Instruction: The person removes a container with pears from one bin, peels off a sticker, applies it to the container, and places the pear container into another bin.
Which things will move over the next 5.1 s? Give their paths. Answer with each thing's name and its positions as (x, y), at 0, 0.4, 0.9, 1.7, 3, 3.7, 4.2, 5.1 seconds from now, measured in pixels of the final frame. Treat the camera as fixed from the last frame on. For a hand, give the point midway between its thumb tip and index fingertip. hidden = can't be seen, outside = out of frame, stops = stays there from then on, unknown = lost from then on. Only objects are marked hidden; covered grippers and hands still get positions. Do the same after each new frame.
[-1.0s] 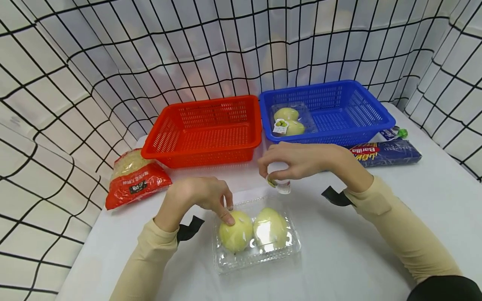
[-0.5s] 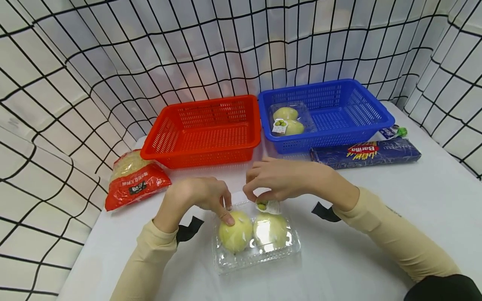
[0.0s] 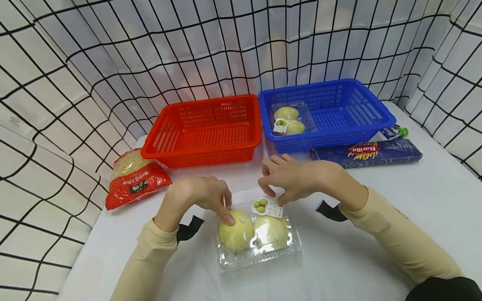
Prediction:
clear plastic container with two pears: (255, 234) (255, 234) (255, 234) (255, 234) (263, 229) (280, 174) (306, 135) (338, 105)
left hand: (221, 217) (221, 217) (222, 217) (221, 217) (223, 214) (233, 163) (243, 155) unknown
right hand: (264, 201) (267, 199) (265, 210) (252, 214) (245, 224) (264, 171) (295, 129) (326, 90)

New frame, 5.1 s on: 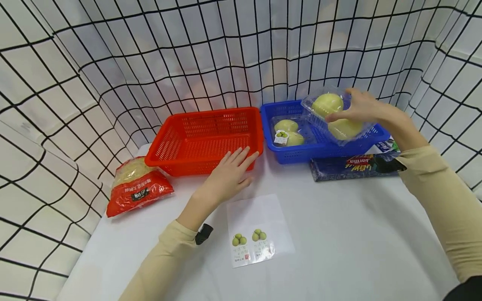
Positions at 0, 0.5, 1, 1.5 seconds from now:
clear plastic container with two pears: (337, 117) (336, 119) (337, 129) (334, 129)
right hand: (325, 103) (324, 104) (323, 117) (321, 121)

